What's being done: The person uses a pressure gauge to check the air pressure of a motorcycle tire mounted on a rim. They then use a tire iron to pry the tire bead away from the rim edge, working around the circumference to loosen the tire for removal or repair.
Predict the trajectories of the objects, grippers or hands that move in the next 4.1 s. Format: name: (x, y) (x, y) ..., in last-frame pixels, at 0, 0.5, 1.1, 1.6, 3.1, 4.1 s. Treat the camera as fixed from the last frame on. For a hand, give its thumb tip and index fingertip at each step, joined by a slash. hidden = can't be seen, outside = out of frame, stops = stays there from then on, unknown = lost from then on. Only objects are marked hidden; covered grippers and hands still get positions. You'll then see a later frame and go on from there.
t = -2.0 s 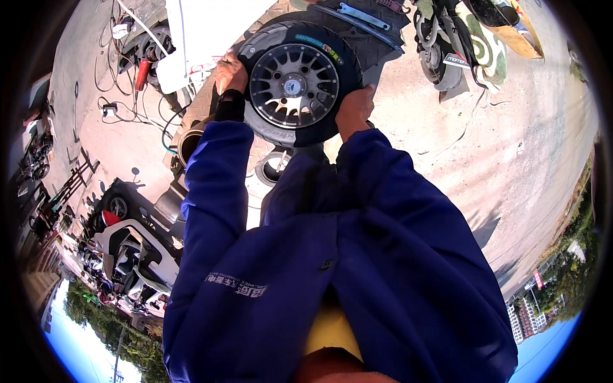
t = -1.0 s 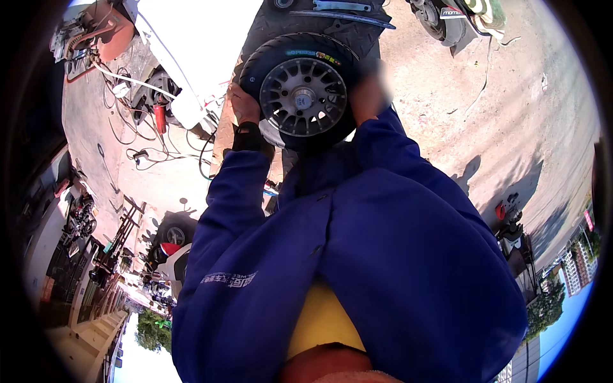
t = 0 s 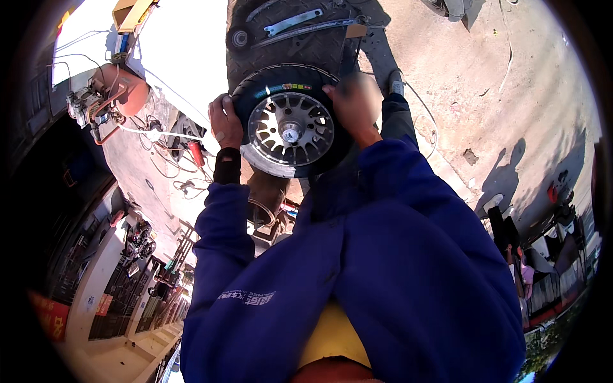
left hand: (226, 98)/(226, 96) (248, 91)/(246, 90) (240, 92)/(244, 85) (248, 84)/(243, 82) (362, 199)/(350, 202) (469, 142)/(474, 141)
right hand: (320, 91)/(345, 89) (324, 104)/(345, 97) (317, 105)/(338, 100) (325, 96)/(345, 91) (320, 74)/(341, 67) (295, 59)/(318, 64)

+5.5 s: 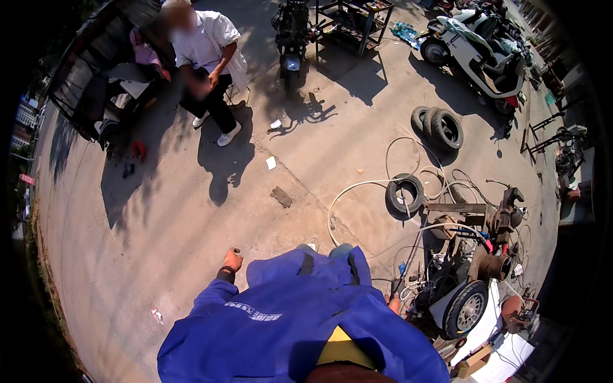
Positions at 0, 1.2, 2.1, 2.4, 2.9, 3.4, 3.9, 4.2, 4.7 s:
left hand: (241, 257)/(238, 252) (262, 182)/(259, 179) (344, 28)/(344, 25) (356, 23)/(354, 22) (355, 2)/(351, 3) (354, 0)/outside (363, 0)/outside outside outside
right hand: (399, 293)/(394, 294) (417, 156)/(420, 160) (413, 117)/(412, 121) (426, 64)/(427, 68) (385, 14)/(386, 18) outside/(375, 1) (364, 0)/(363, 5) (364, 0)/(363, 3) outside

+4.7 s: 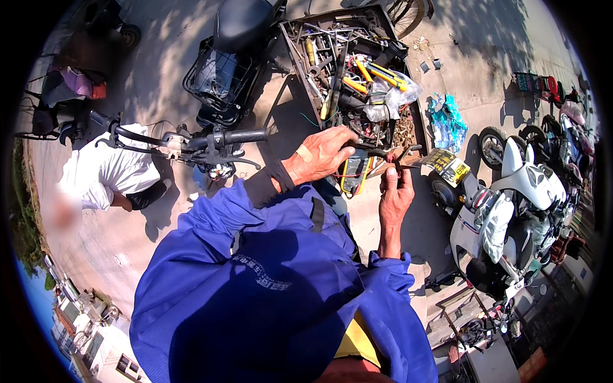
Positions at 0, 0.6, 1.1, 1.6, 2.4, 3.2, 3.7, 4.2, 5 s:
needle-nose pliers: (379, 152) (314, 218) (201, 290) (177, 296) (168, 346) (198, 367) (236, 376) (253, 371) (255, 370)
left hand: (351, 150)/(353, 141) (250, 251)/(246, 246) (220, 305)/(215, 304) (211, 323)/(210, 322) (213, 337)/(220, 336) (236, 364)/(240, 357) (249, 366)/(248, 359) (250, 360)/(253, 355) (250, 365)/(248, 355)
right hand: (392, 167)/(389, 158) (308, 225)/(298, 199) (194, 291)/(191, 285) (166, 296)/(164, 291) (168, 346)/(170, 345) (196, 365)/(198, 365) (234, 376)/(237, 377) (250, 372)/(251, 372) (252, 371)/(253, 371)

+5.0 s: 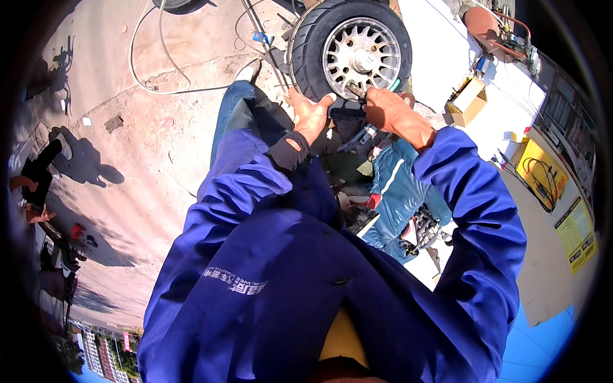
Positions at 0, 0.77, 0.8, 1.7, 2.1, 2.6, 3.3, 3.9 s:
black tire on silver spoked rim: (355, 59) (356, 61) (356, 61) (361, 61) (362, 62) (366, 62) (366, 64) (369, 69)
needle-nose pliers: (363, 94) (365, 97) (364, 98) (361, 100) (373, 103) (371, 96) (372, 95) (363, 106)
left hand: (334, 96)/(294, 85) (332, 99)/(296, 86) (332, 99)/(294, 86) (339, 101)/(350, 80) (340, 103)/(347, 83) (338, 103)/(345, 87) (338, 102)/(346, 88) (374, 55)/(391, 31)
right hand: (365, 107)/(370, 107) (368, 109)/(378, 109) (370, 110)/(377, 109) (366, 120)/(371, 120) (382, 109)/(375, 115) (379, 96)/(372, 103) (373, 94)/(373, 104) (360, 112)/(367, 121)

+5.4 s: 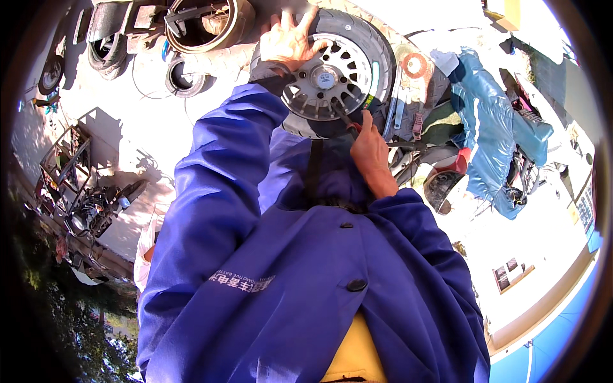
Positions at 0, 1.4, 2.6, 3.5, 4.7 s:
black tire on silver spoked rim: (325, 77) (324, 74) (333, 61) (315, 63) (326, 77)
needle-nose pliers: (349, 122) (389, 125) (326, 146) (375, 94) (338, 116)
left hand: (329, 41)/(319, 6) (300, 78)/(255, 52) (324, 102)/(307, 101) (312, 106)/(312, 104) (332, 88)/(357, 102)
right hand: (360, 133)/(362, 118) (382, 136)/(395, 123) (323, 162)/(317, 149) (345, 98)/(371, 93) (326, 116)/(339, 117)

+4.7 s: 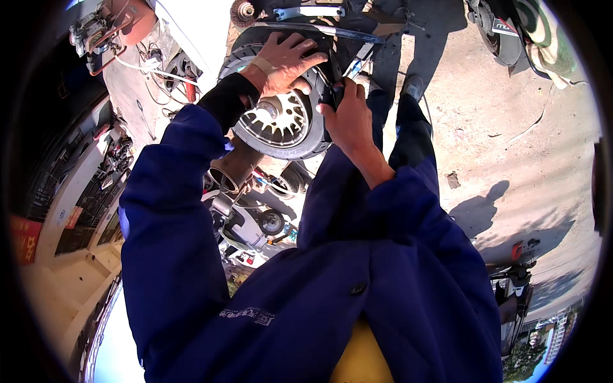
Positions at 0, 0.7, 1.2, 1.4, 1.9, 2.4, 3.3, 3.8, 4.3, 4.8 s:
needle-nose pliers: (335, 86) (329, 120) (313, 101) (317, 105) (323, 120) (323, 119) (323, 114) (318, 120) (314, 125) (310, 126)
right hand: (320, 107)/(342, 82) (333, 138)/(342, 137) (330, 119)/(333, 122) (324, 120)/(341, 126) (314, 128)/(316, 132) (325, 133)/(326, 136) (323, 117)/(323, 124) (313, 121)/(313, 130) (307, 125)/(306, 133) (303, 129)/(300, 135)

